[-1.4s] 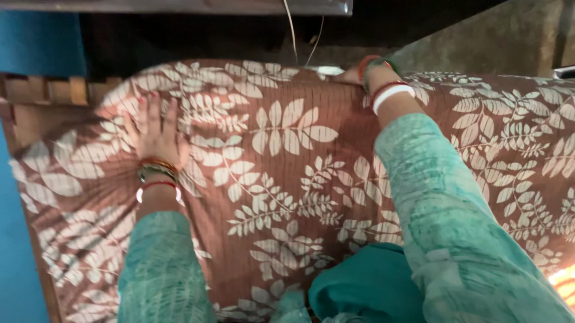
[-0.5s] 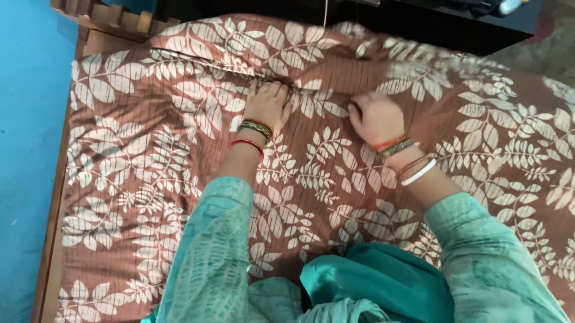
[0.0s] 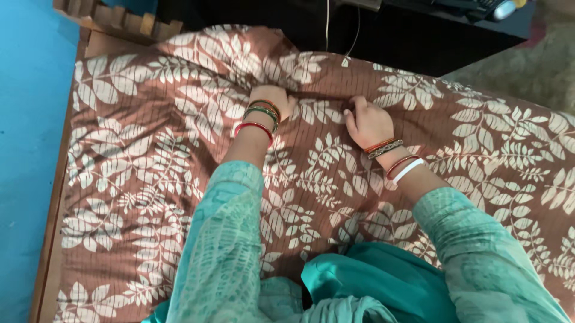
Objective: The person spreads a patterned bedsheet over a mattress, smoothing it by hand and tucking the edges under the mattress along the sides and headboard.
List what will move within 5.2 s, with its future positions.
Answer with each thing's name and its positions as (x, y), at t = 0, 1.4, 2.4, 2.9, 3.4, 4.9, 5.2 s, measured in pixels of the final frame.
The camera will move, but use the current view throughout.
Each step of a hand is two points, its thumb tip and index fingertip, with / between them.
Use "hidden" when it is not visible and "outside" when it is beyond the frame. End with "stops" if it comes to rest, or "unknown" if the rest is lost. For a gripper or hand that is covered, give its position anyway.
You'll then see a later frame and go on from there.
brown bedsheet with white leaf pattern: (301, 166) (288, 191) (283, 197) (292, 184) (315, 184) (238, 198) (205, 209)
left hand: (292, 96)/(278, 100) (272, 97)/(261, 100) (219, 87)/(215, 92) (296, 89)/(291, 77) (310, 105)/(298, 95) (209, 149)/(162, 131) (232, 143)/(173, 128)
right hand: (347, 110)/(355, 103) (336, 129)/(349, 132) (363, 138)/(369, 144) (351, 108)/(348, 117) (341, 142)/(348, 112) (234, 172)/(216, 151) (230, 156)/(215, 131)

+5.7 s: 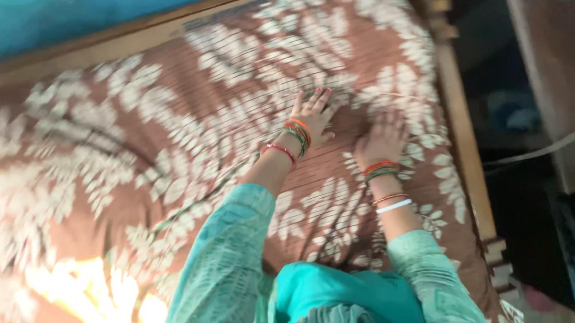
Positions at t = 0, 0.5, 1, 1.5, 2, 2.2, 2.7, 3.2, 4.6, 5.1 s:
brown bedsheet with white leaf pattern: (243, 161) (183, 195) (106, 215) (60, 208) (54, 215) (38, 219) (37, 211) outside outside outside
left hand: (332, 136)/(334, 97) (142, 186)/(117, 169) (41, 162)/outside (26, 167)/outside (26, 168)/outside (26, 167)/outside (28, 163)/outside (18, 159)/outside outside outside
right hand: (364, 137)/(383, 109) (194, 154)/(181, 129) (148, 149)/(149, 118) (157, 150)/(165, 121) (127, 154)/(149, 137) (54, 196)/(68, 166) (48, 206)/(41, 180) (39, 203)/(33, 176) (18, 200)/(20, 173) (17, 202)/(20, 175)

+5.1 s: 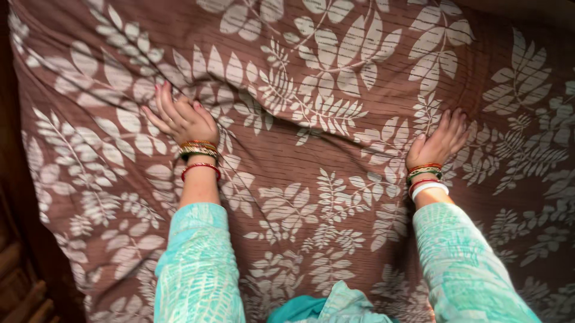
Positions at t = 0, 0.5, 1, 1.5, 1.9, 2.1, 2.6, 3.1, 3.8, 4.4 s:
brown bedsheet with white leaf pattern: (301, 161) (301, 148) (293, 148) (275, 163) (268, 170) (264, 172) (236, 182) (255, 198) (238, 189) (241, 184)
left hand: (197, 105)/(189, 101) (200, 104)/(191, 97) (205, 103)/(196, 95) (207, 97)/(197, 91) (157, 114)/(153, 107) (101, 131)/(37, 114) (101, 120)/(49, 105) (101, 118)/(52, 102) (101, 119)/(57, 102) (109, 120)/(64, 100)
right hand: (420, 133)/(448, 110) (419, 133)/(446, 107) (280, 143)/(309, 128) (255, 143)/(271, 124) (255, 143)/(269, 122) (256, 141)/(271, 122) (259, 139)/(272, 120) (217, 151)/(235, 146) (192, 133)/(201, 136) (114, 150)/(128, 150)

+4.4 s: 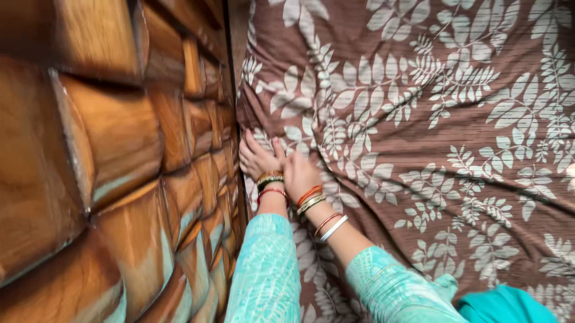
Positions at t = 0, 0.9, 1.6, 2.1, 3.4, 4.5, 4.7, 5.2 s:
brown bedsheet with white leaf pattern: (404, 161) (394, 141) (417, 104) (429, 120) (392, 150) (376, 188) (373, 180) (379, 181)
left hand: (276, 139)/(246, 129) (276, 139)/(247, 130) (274, 144)/(245, 133) (275, 143)/(245, 132) (276, 135)/(246, 126) (288, 228)/(285, 228) (320, 227)/(306, 222) (316, 204)/(302, 199)
right hand: (288, 160)/(295, 159) (290, 123)/(299, 117) (326, 135)/(332, 133) (341, 168)/(352, 146) (340, 152)/(355, 130) (273, 214)/(263, 201) (275, 200)/(269, 193) (232, 209)/(233, 204)

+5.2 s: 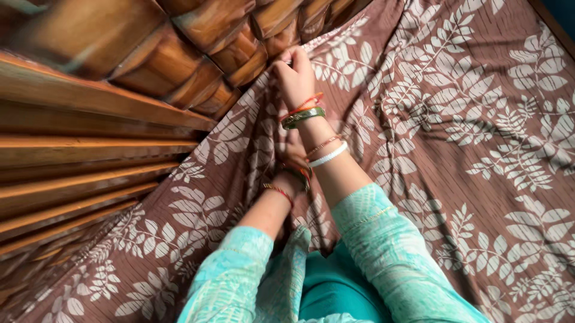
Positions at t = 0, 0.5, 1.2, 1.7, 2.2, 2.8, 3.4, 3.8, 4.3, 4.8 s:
brown bedsheet with white leaf pattern: (395, 170) (397, 173) (383, 168) (380, 167) (389, 174) (407, 169) (410, 171) (409, 172) (409, 170) (412, 174)
left hand: (323, 149)/(316, 135) (293, 113)/(287, 114) (291, 112)/(287, 107) (311, 122)/(307, 122) (311, 126)/(300, 115) (315, 76)/(310, 77) (303, 71)/(301, 78) (307, 105)/(310, 103) (315, 108)/(312, 121) (299, 87)/(295, 89)
right hand: (279, 63)/(284, 62) (265, 100)/(272, 98) (288, 84)/(293, 84) (316, 103)/(317, 76) (286, 82)/(294, 75) (259, 102)/(257, 89) (376, 120)/(388, 107) stops

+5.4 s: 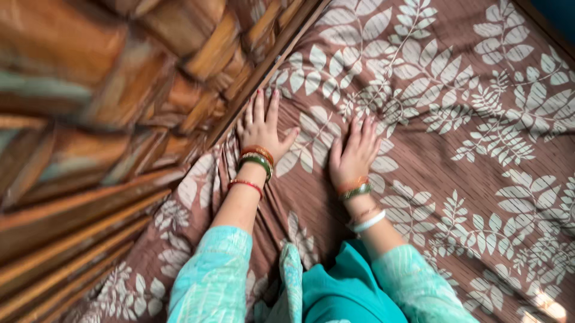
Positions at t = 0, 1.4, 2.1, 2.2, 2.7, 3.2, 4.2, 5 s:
brown bedsheet with white leaf pattern: (395, 170) (389, 214) (438, 158) (465, 130) (521, 65) (438, 103) (435, 127) (464, 125)
left hand: (296, 132)/(275, 92) (287, 142)/(271, 105) (354, 61)/(347, 23) (382, 31)/outside outside (354, 37)/(335, 24) (362, 106)/(361, 93) (399, 68)/(393, 28)
right hand: (337, 142)/(356, 120) (330, 143)/(349, 117) (342, 152)/(371, 136) (356, 137)/(386, 120) (456, 35)/(490, 13) (454, 35)/(488, 16) (358, 61)/(354, 51) (320, 52)/(315, 27)

